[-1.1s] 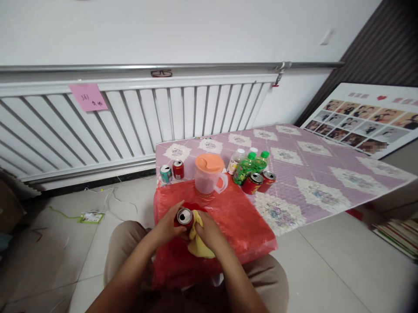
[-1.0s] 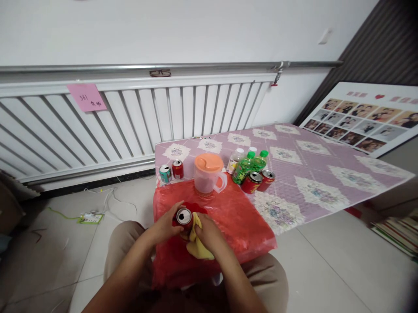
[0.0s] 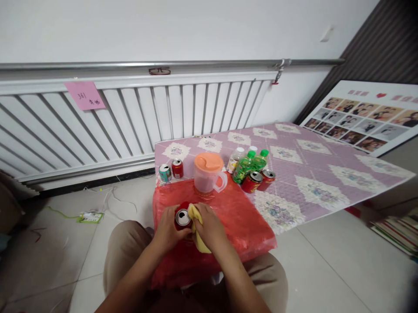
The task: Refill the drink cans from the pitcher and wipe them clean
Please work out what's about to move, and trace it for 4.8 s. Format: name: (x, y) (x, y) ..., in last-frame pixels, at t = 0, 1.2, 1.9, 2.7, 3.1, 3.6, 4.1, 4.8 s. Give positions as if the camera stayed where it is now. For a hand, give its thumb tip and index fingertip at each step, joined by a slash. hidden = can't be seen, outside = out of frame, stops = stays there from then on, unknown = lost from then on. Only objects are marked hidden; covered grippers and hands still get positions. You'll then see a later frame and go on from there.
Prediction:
yellow cloth: (199, 231) (198, 237) (200, 233) (203, 232) (199, 245) (206, 248) (203, 238) (194, 238)
left hand: (186, 228)/(181, 207) (179, 230)/(184, 202) (181, 230)/(182, 203) (185, 231)/(184, 200) (184, 222)/(175, 191) (181, 216)/(171, 189) (186, 223)/(177, 197) (177, 229)/(181, 208)
right hand: (198, 219)/(192, 209) (200, 223)/(194, 218) (201, 220)/(195, 211) (200, 218)/(190, 205) (197, 217)/(193, 210) (205, 225)/(202, 219) (204, 220)/(203, 208) (194, 224)/(190, 210)

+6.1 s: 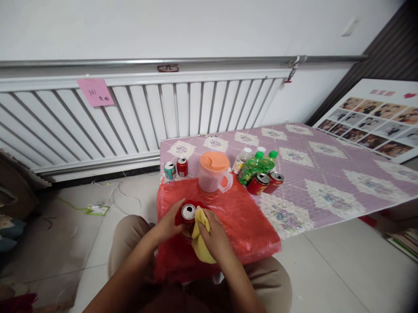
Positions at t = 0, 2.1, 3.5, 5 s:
red drink can: (187, 217) (191, 218) (183, 214) (283, 212)
yellow cloth: (201, 237) (209, 245) hidden (237, 228)
left hand: (184, 226)/(186, 202) (192, 223)/(185, 199) (186, 220)/(181, 199) (199, 225)/(193, 210)
right hand: (201, 223)/(199, 208) (212, 230)/(207, 213) unknown

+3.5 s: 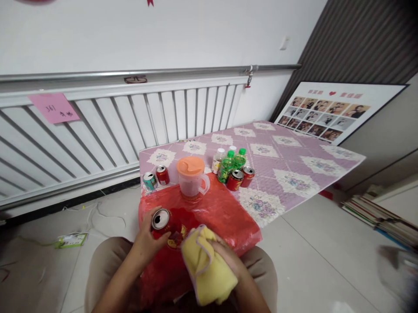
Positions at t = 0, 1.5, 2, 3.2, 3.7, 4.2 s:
red drink can: (163, 223) (255, 202) (262, 189) (260, 188) stops
left hand: (166, 230)/(160, 208) (180, 232)/(174, 217) (171, 239)/(166, 227) (182, 234)/(175, 225) stops

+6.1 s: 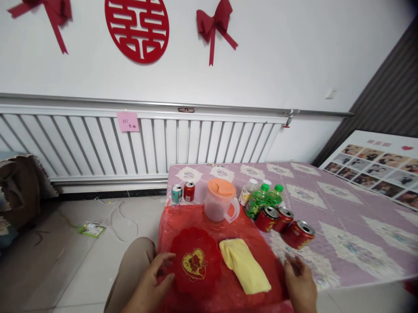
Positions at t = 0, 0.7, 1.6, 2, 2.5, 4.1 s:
red drink can: (189, 191) (190, 191) (188, 192) (186, 231) (194, 249) (199, 250)
left hand: (171, 271)/(175, 256) (190, 193)/(187, 182) (190, 195)/(189, 183) (188, 236)/(187, 216) (194, 260)/(196, 232) (196, 259)/(194, 235)

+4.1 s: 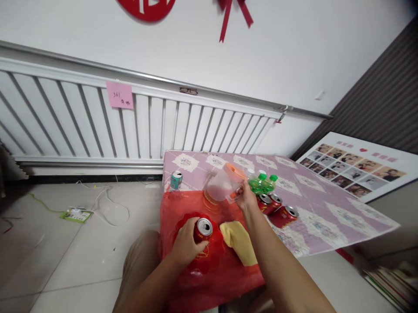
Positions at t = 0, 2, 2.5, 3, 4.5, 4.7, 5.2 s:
clear pitcher with orange lid: hidden (243, 232) (240, 230) (238, 228) stops

